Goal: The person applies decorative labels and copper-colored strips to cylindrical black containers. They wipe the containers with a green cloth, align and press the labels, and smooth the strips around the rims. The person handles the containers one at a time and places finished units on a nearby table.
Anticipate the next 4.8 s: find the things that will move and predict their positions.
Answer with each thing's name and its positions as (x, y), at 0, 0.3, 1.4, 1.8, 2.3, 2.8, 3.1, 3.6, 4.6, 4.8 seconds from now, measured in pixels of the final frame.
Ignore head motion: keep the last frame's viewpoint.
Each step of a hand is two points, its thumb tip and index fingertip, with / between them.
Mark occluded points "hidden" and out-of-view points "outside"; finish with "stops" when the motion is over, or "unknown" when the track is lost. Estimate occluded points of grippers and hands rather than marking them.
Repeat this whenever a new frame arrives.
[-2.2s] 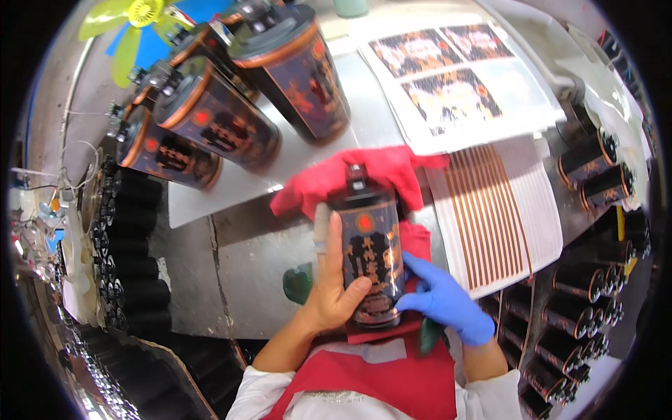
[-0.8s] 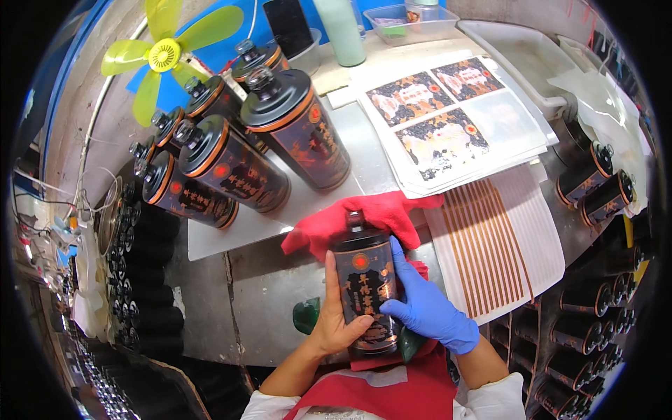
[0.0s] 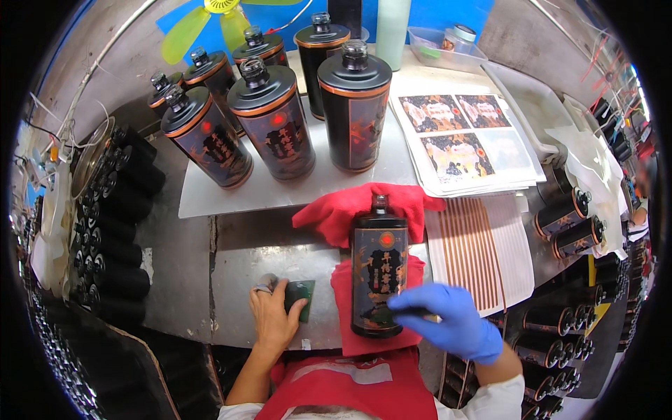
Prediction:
small green scraper: (299, 298) (294, 305) (345, 283) (364, 296) (328, 288) (293, 291) stops
large green scraper: (391, 312) (383, 245) (421, 283) (406, 294) (414, 264) (412, 284) (412, 244) (380, 246) (373, 233) (364, 355)
left hand: (302, 301)/(284, 278) (297, 302)/(286, 285) (348, 269)/(337, 257) (365, 294)/(352, 278) (330, 279)/(322, 269) (339, 324)/(325, 298) (343, 329)/(357, 324) (356, 327)/(353, 315) (381, 335)/(347, 312) (373, 333)/(338, 297)
right hand: (408, 310)/(404, 287) (402, 264)/(394, 255) (420, 275)/(430, 254) (412, 293)/(423, 268) (417, 260)/(429, 242) (419, 287)/(421, 271) (418, 258)/(426, 247) (401, 268)/(393, 259) (391, 261)/(377, 249) (387, 363)/(367, 355)

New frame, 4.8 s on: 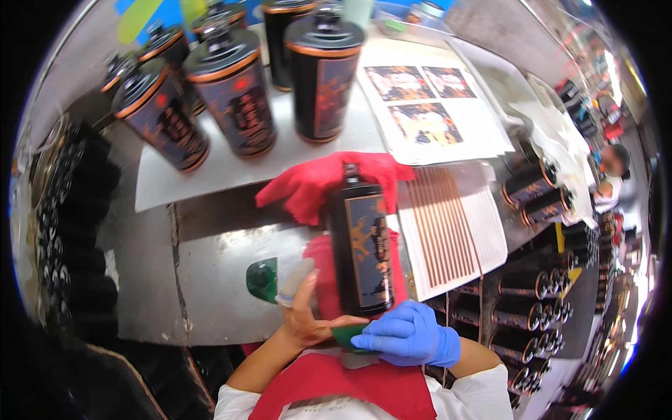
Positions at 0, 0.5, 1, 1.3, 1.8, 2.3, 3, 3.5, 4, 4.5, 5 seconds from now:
black bottle with decorative label: (362, 247) (354, 245) (344, 247) (355, 244) (362, 241) (362, 241) (359, 241) (360, 245) (350, 247) stops
large green scraper: (351, 336) (476, 315) (484, 307) (508, 320) (520, 270) (478, 225) (474, 220) (464, 221) (456, 219) (446, 227) (437, 230)
copper strip: (467, 223) (467, 223) (474, 225) (485, 259) (442, 256) (396, 191) (392, 191) (387, 194) (377, 195) (371, 196) (364, 195)
left hand: (353, 311)/(312, 278) (367, 313)/(322, 243) (356, 315)/(321, 254) (368, 315)/(331, 254) (385, 277)/(380, 276) (331, 199)/(329, 196) (325, 197)/(315, 194) (325, 196)/(312, 197) (379, 318)/(371, 268) (380, 315)/(372, 272) (364, 310)/(374, 281)
right hand: (375, 340)/(355, 335) (488, 281)/(480, 291) (485, 280)/(482, 281) (492, 289)/(494, 288) (490, 232)/(490, 231) (458, 186)/(458, 192) (456, 186)/(456, 192) (446, 187)/(447, 193) (435, 188)/(436, 193) (420, 191)/(421, 196) (403, 188)/(401, 195)

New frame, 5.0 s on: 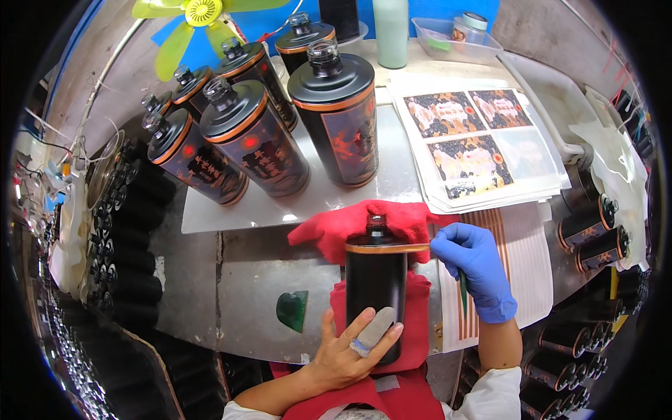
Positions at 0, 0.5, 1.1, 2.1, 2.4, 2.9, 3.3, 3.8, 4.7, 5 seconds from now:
large green scraper: (463, 291) (430, 297) (460, 289) (432, 264) (392, 256) (397, 253) (407, 257) (445, 276) (502, 363) (519, 365)
copper strip: (386, 249) (372, 250) (382, 249) (378, 245) (357, 244) (357, 244) (364, 243) (373, 243) (374, 237) (380, 236)
copper strip: (508, 273) (508, 273) (508, 273) (508, 273) (508, 273) (508, 273) (508, 273) (508, 273) (508, 278) (515, 294)
left hand: (380, 354)/(393, 330) (388, 380)/(373, 331) (358, 249)/(329, 207) (382, 368)/(336, 297) (390, 351)/(391, 315) (389, 357)/(390, 319) (386, 358)/(359, 315) (380, 361)/(346, 301) (371, 354)/(340, 298) (385, 356)/(352, 303)
right hand: (432, 242)/(431, 248) (397, 246)/(401, 248) (464, 244)/(442, 263) (430, 254)/(442, 233) (391, 255)/(405, 227) (396, 249)/(410, 224) (411, 247)/(423, 223) (458, 260)/(457, 249) (512, 333)/(509, 333) (523, 327)/(521, 327)

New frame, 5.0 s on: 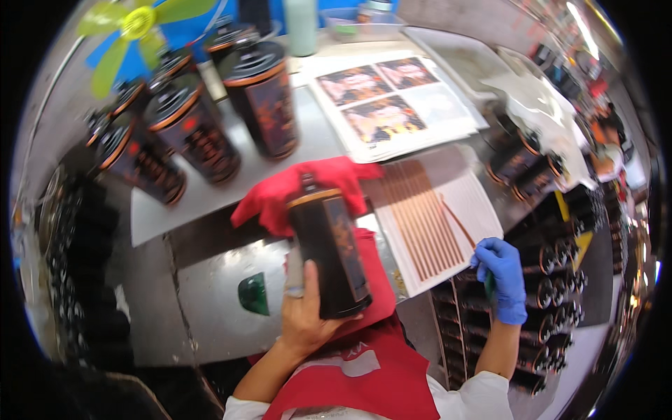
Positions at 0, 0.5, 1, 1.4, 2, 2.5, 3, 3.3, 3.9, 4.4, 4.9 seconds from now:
large green scraper: (489, 286) (491, 298) (460, 285) (460, 279) (454, 280) (450, 278) (428, 295) (432, 299) (417, 310) (407, 325) (403, 324)
copper strip: (458, 223) (418, 301) (384, 297) (387, 291) (385, 293) (388, 286) (359, 310) (365, 309) (360, 313) (352, 315) (345, 321)
left hand: (355, 313)/(305, 262) (399, 331)/(390, 325) (333, 324)/(325, 325) (337, 314)/(330, 317) (341, 315)/(316, 308) (370, 320)/(358, 283) (347, 322)/(290, 279) (360, 312)/(331, 267) (348, 305)/(342, 268) (364, 315)/(322, 266) (359, 321)/(313, 271)
right hand: (478, 251)/(475, 252) (448, 279)/(449, 270) (436, 266)/(441, 264) (435, 259)/(440, 258) (431, 260)/(434, 259) (425, 260)/(428, 259) (398, 283)/(401, 279) (399, 288)/(402, 284) (382, 297)/(385, 294) (368, 310)/(369, 308) (366, 304)/(368, 304)

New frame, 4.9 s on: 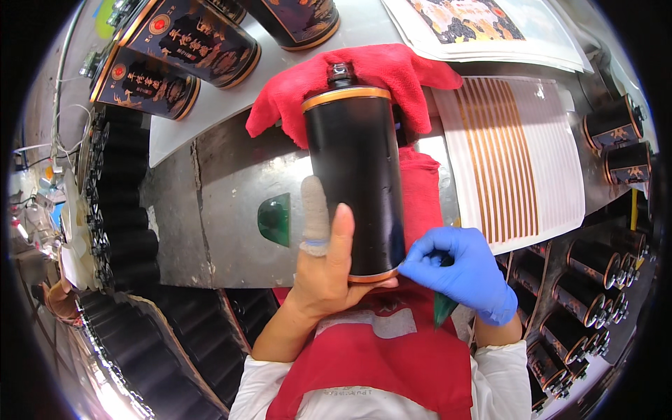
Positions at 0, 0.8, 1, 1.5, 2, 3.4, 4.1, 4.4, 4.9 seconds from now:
large green scraper: (443, 307) (444, 303) (455, 277) (475, 251) (461, 271) (416, 278) (422, 264) (403, 149) (392, 79)
copper strip: (345, 93) (348, 92) (350, 91) (351, 88) (354, 86) (344, 96) (342, 98) (326, 97) (330, 99)
left hand: (392, 282)/(340, 205) (375, 276)/(320, 187) (378, 276)/(323, 187) (388, 280)/(325, 184) (389, 268)/(342, 191) (372, 256)/(335, 199) (362, 260)/(311, 197) (363, 281)/(292, 197) (360, 251)/(298, 198)
right hand: (405, 265)/(409, 264) (404, 262)/(412, 257) (431, 225)/(428, 235) (480, 240)/(478, 205) (461, 259)/(474, 235) (411, 274)/(425, 242) (419, 255)/(432, 230) (386, 83)/(385, 89) (340, 83)/(353, 67)

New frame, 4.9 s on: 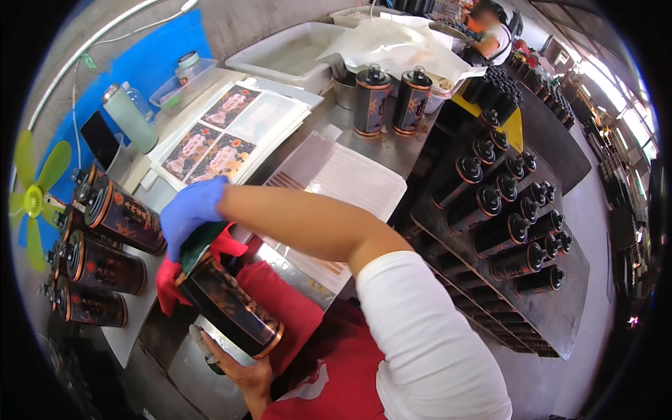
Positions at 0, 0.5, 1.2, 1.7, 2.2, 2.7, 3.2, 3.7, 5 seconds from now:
black bottle with decorative label: (229, 304) (380, 161) (389, 139) (393, 128) stops
large green scraper: (202, 241) (435, 144) (381, 158) (355, 166) (275, 173) (296, 182) (299, 176) (257, 271) (278, 285)
copper strip: (189, 271) (383, 139) hidden hidden hidden hidden hidden hidden hidden
copper strip: (270, 344) (364, 212) hidden hidden hidden hidden hidden hidden hidden
black bottle: hidden hidden outside outside (186, 349) (217, 298) (223, 298) (184, 295) (184, 295)
decorative label decal: (223, 161) (223, 161) (223, 161) (223, 161) (219, 167) (241, 164) (244, 163) (242, 339) (216, 300)
left hand: (266, 339)/(205, 330) (195, 369)/(171, 365) outside outside (172, 343)/(168, 331) (228, 312)/(178, 295) (240, 317)/(201, 289) (205, 359)/(211, 314) (206, 319)/(180, 296)
right hand: (180, 263)/(184, 248) (396, 115)/(403, 114) unknown

